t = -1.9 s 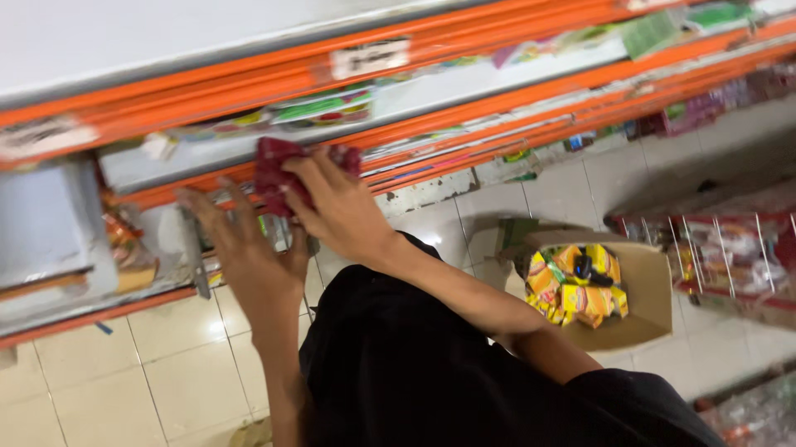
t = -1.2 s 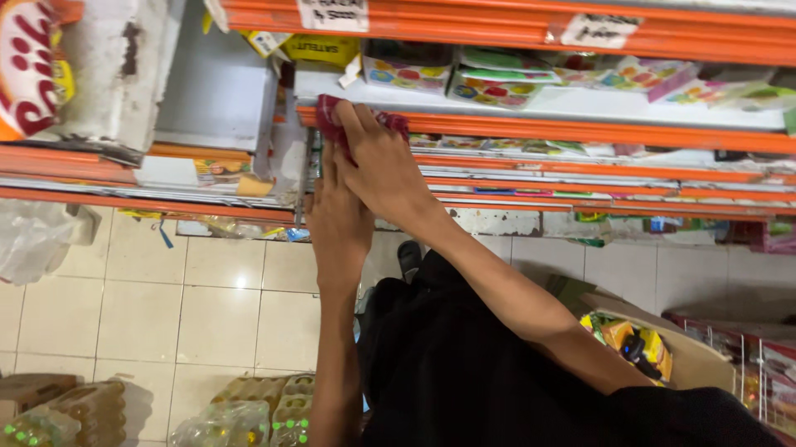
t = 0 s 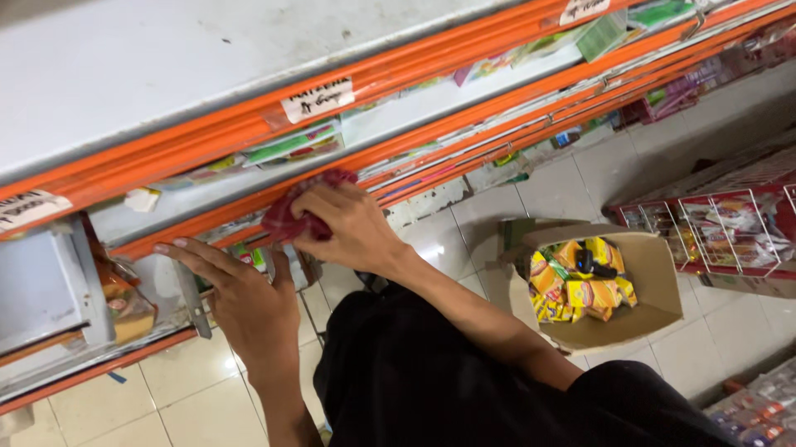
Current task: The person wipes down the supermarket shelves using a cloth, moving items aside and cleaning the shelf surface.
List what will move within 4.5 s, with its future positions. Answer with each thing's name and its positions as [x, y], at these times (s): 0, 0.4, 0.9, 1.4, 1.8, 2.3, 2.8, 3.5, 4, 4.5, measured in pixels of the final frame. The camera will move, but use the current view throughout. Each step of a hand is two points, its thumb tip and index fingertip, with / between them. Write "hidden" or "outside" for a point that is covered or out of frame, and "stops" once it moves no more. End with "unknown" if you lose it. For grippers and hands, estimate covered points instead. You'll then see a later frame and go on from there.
dark red checked cloth: [302, 209] [372, 176] [386, 172] [347, 177] [436, 149] [220, 215] [254, 218] [414, 165] [418, 142] [467, 125]
left hand: [277, 245]/[179, 243] [316, 245]/[259, 206] [342, 231]/[267, 195] [341, 238]/[260, 195] [349, 236]/[280, 189] [247, 253]/[194, 226] [274, 212]/[244, 215] [408, 164]/[385, 162] [416, 133]/[386, 137] [471, 125]/[445, 121]
right hand: [300, 239]/[303, 213] [356, 176]/[370, 170] [376, 168]/[393, 162] [336, 185]/[353, 173] [444, 140]/[464, 121] [242, 225]/[251, 179] [299, 247]/[271, 189] [554, 136]/[574, 111] [519, 65]/[563, 30] [523, 82]/[527, 72]

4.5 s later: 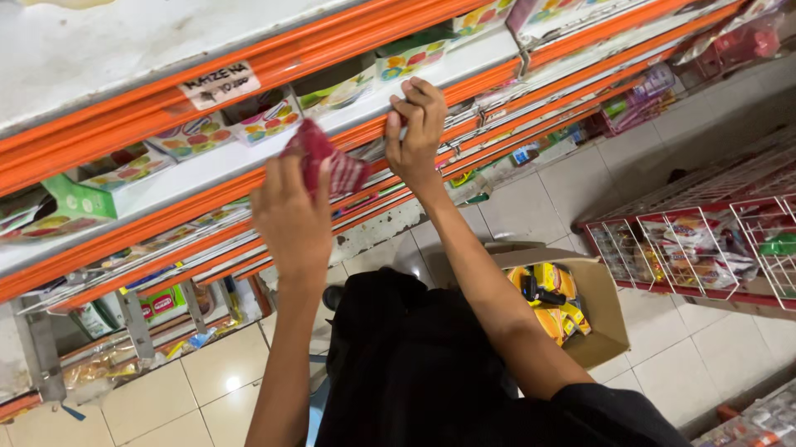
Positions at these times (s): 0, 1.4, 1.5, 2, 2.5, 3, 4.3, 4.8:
dark red checked cloth: [323, 161] [362, 172] [392, 158] [375, 154] [509, 101] [516, 101] [534, 90] [532, 94]
left hand: [326, 162]/[300, 158] [358, 192]/[346, 170] [389, 184]/[379, 154] [379, 165]/[363, 145] [487, 123]/[493, 90] [456, 166]/[462, 128] [452, 128]/[443, 151] [460, 133]/[450, 164]
right hand: [397, 110]/[398, 100] [397, 147]/[411, 118] [393, 144]/[412, 124] [431, 158]/[441, 119] [490, 143]/[506, 97] [501, 106]/[523, 75] [509, 109]/[531, 73] [508, 109]/[532, 73]

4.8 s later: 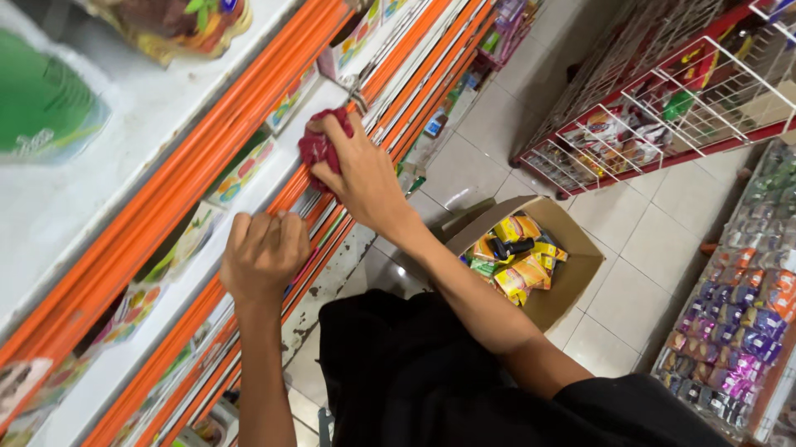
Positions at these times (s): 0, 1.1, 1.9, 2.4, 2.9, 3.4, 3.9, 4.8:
dark red checked cloth: [325, 143] [320, 142] [290, 198] [281, 219] [215, 369] [346, 120] [323, 169] outside
left hand: [280, 208]/[285, 242] [267, 204]/[270, 229] [264, 322]/[265, 350] [181, 429]/outside [226, 421]/[240, 433] [353, 239]/[337, 230] [331, 231]/[313, 206] outside
right hand: [311, 166]/[312, 126] [316, 152]/[310, 118] [286, 197]/[278, 163] [275, 224]/[260, 195] [221, 368]/[189, 336] [344, 116]/[353, 94] [332, 172]/[330, 139] [318, 442]/[307, 431]

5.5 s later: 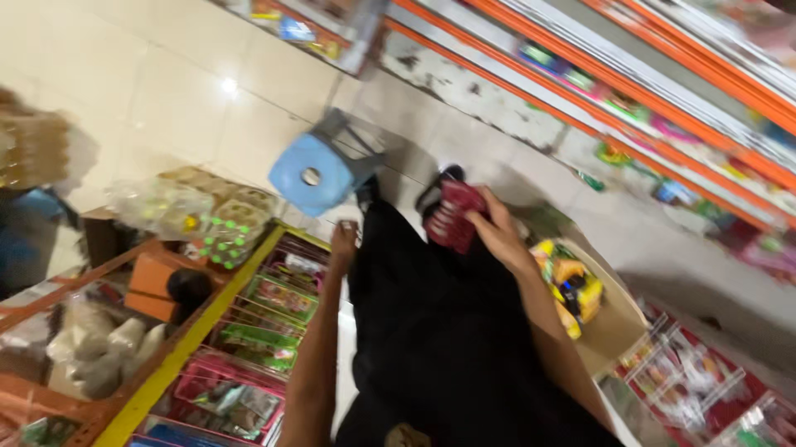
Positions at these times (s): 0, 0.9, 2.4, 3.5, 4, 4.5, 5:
dark red checked cloth: [454, 215] [712, 297] outside [595, 159] [517, 194] [443, 199] [358, 150]
blue plastic stool: [320, 169] [320, 169] [320, 169] [320, 169] [320, 169] [320, 169] [345, 116]
left hand: [358, 215]/[357, 217] [685, 285]/[680, 272] outside [578, 190]/[589, 123] [491, 195]/[491, 172] [427, 192]/[423, 175] [348, 142]/[341, 141]
right hand: [469, 211]/[465, 193] [716, 327]/[763, 304] outside [557, 204]/[581, 152] [545, 186]/[564, 140] [461, 203]/[464, 189] [368, 150]/[373, 142]

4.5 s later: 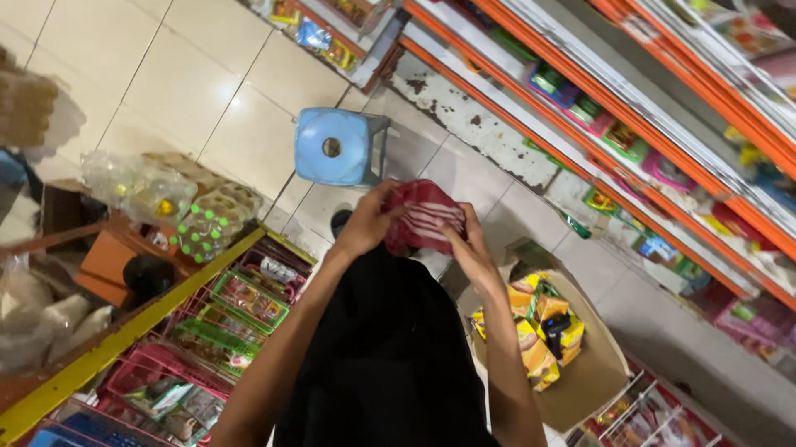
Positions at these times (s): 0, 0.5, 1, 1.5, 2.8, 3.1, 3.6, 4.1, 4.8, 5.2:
dark red checked cloth: [424, 216] [354, 161] [371, 168] [428, 152] outside outside outside outside outside outside
blue plastic stool: [337, 148] [339, 121] [378, 155] [442, 131] hidden hidden hidden hidden hidden hidden
left hand: [407, 207]/[404, 188] [345, 153]/[338, 151] [363, 164]/[360, 161] [423, 156]/[420, 149] outside outside outside outside outside outside
right hand: [444, 221]/[450, 208] [363, 162]/[370, 154] [384, 159]/[394, 153] [428, 155]/[436, 148] outside outside outside outside outside outside

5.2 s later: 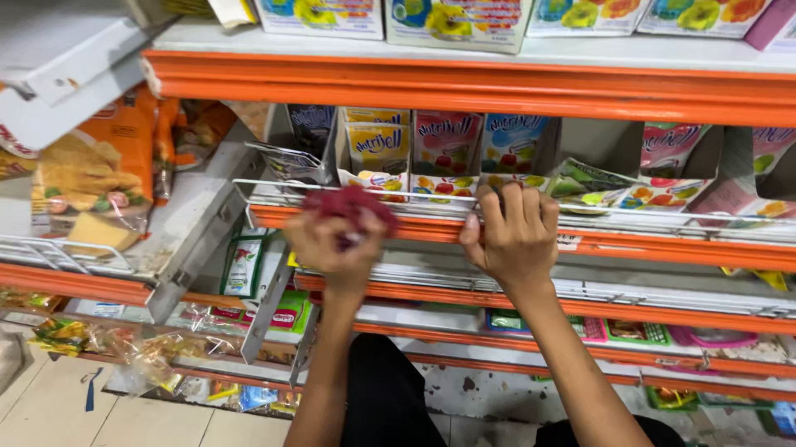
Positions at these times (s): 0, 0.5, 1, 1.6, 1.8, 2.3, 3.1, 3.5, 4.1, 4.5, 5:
dark red checked cloth: [351, 214] [353, 214] [359, 214] [344, 202] [317, 205] [322, 212] [263, 201] [408, 222] [433, 208] [468, 212] [520, 224]
left hand: [363, 208]/[345, 228] [370, 218]/[349, 224] [372, 220]/[349, 227] [355, 201]/[339, 219] [331, 198]/[314, 220] [351, 198]/[331, 221] [274, 198]/[252, 218] [410, 230]/[387, 229] [446, 218]/[417, 223] [451, 222]/[458, 190] [500, 188]/[502, 166]
right hand: [470, 213]/[483, 190] [465, 215]/[479, 190] [462, 211]/[477, 187] [458, 205]/[473, 185] [458, 204]/[472, 185] [457, 207]/[472, 186] [455, 208]/[469, 184] [457, 209]/[469, 186] [462, 216]/[465, 182] [456, 243]/[489, 200] [513, 231]/[524, 205]

